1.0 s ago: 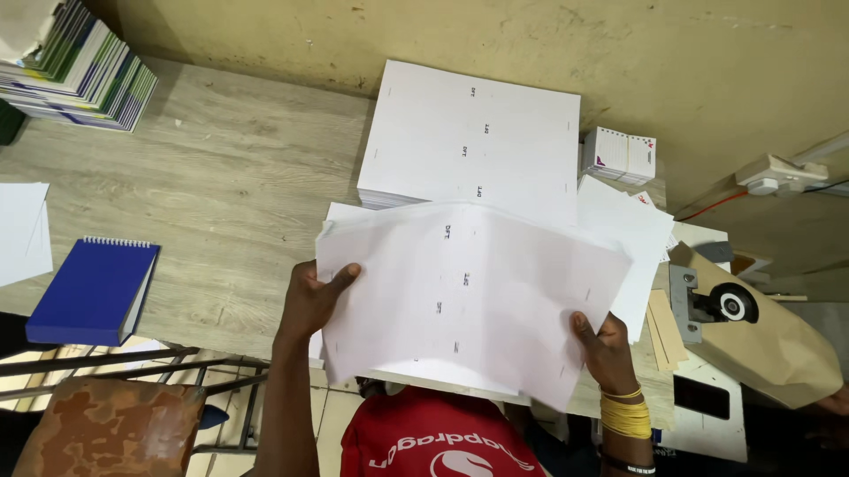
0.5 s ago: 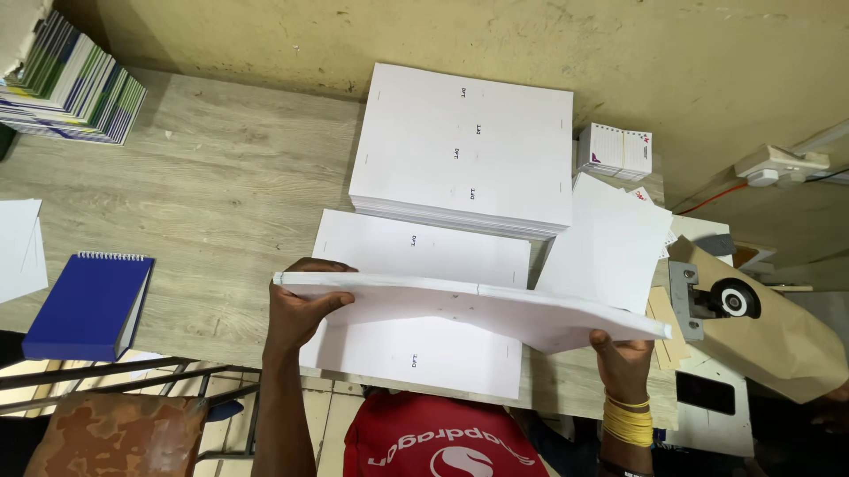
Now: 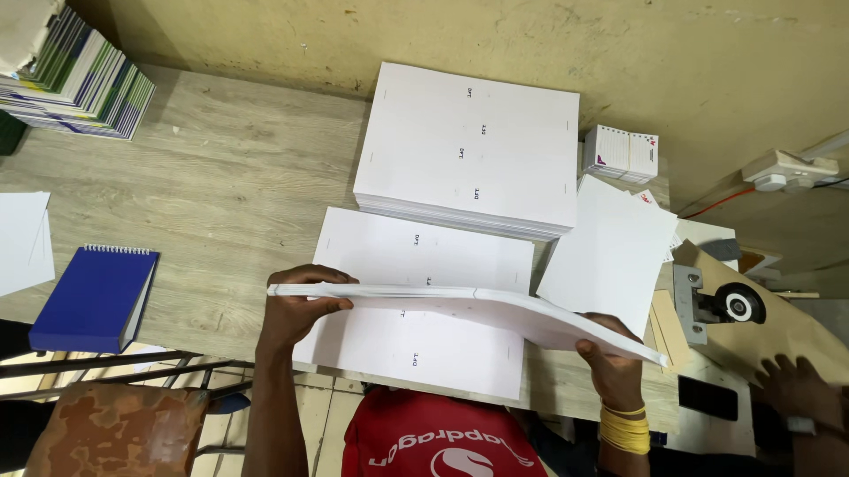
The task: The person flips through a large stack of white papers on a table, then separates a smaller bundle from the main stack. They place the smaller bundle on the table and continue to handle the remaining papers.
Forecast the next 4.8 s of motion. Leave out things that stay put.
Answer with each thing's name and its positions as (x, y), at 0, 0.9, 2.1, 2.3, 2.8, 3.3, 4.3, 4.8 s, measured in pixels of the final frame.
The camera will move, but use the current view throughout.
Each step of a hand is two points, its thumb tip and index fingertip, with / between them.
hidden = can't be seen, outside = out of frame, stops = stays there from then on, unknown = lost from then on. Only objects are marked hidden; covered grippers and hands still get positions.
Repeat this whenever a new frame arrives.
bundle of large white sheets: (464, 302) (389, 257) (248, 136) stops
white sheet with printed lined form: (608, 258) (608, 258) (608, 258) (608, 258) (608, 258) (608, 258) (607, 254) (592, 227)
left hand: (355, 310)/(337, 302) (281, 257)/(261, 273) (179, 98)/(169, 109) (180, 98)/(169, 108) (188, 100)/(136, 68) (250, 195)/(242, 181) (332, 245)/(334, 238) (374, 295)/(392, 297)
right hand: (587, 347)/(591, 322) (498, 317)/(500, 322) (330, 144)/(342, 157) (320, 145)/(336, 154) (281, 164)/(299, 164) (523, 301)/(563, 288) (539, 309)/(565, 289) (555, 282)/(550, 280)

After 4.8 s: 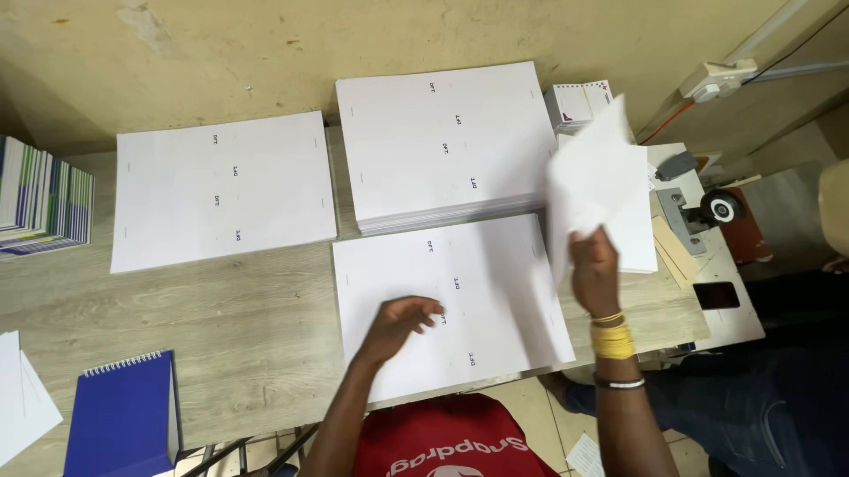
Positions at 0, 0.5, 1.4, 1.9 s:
white sheet with printed lined form: (593, 179) (343, 246) (225, 177) (219, 195)
left hand: (424, 309)/(437, 305) (278, 287)/(273, 247) (178, 214)/(174, 231) (181, 234)/(118, 249)
right hand: (584, 240)/(578, 240) (440, 222)/(426, 205) (460, 298)/(454, 294) (526, 314)/(519, 316)

